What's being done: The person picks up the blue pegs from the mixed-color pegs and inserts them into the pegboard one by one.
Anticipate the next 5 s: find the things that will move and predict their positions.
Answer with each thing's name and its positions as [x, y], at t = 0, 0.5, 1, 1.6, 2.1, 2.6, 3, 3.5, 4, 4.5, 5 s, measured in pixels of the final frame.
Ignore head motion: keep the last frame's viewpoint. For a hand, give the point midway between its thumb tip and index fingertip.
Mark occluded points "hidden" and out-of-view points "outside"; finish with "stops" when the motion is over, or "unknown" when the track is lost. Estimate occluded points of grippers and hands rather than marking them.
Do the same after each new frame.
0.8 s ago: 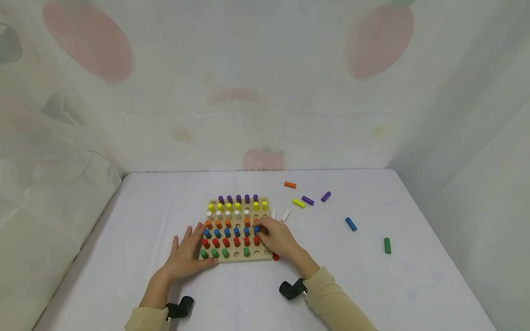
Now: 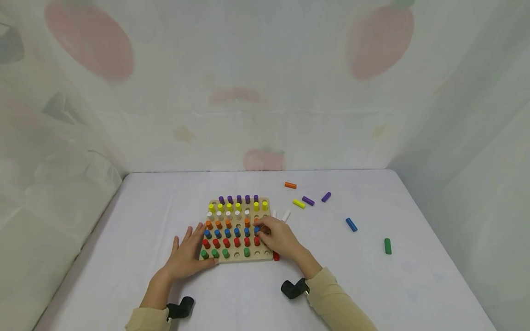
right hand: [249, 230] [257, 228] [271, 225] [302, 216] [330, 209] [341, 212] [345, 217] stops

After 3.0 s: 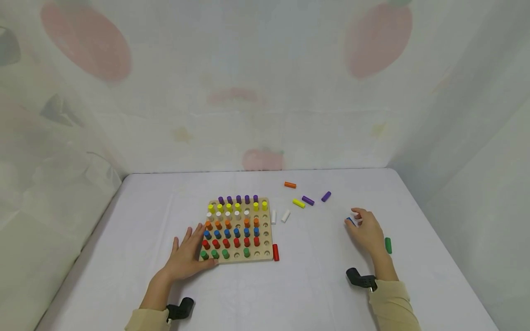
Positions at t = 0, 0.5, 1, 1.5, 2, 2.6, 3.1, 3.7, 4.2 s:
blue peg: [350, 221] [352, 222] [352, 222] [352, 222] [351, 219] [344, 215] [333, 213] [318, 215] [302, 218]
right hand: [345, 216] [346, 221] [346, 222] [346, 223] [345, 220] [338, 216] [327, 215] [311, 217] [296, 220]

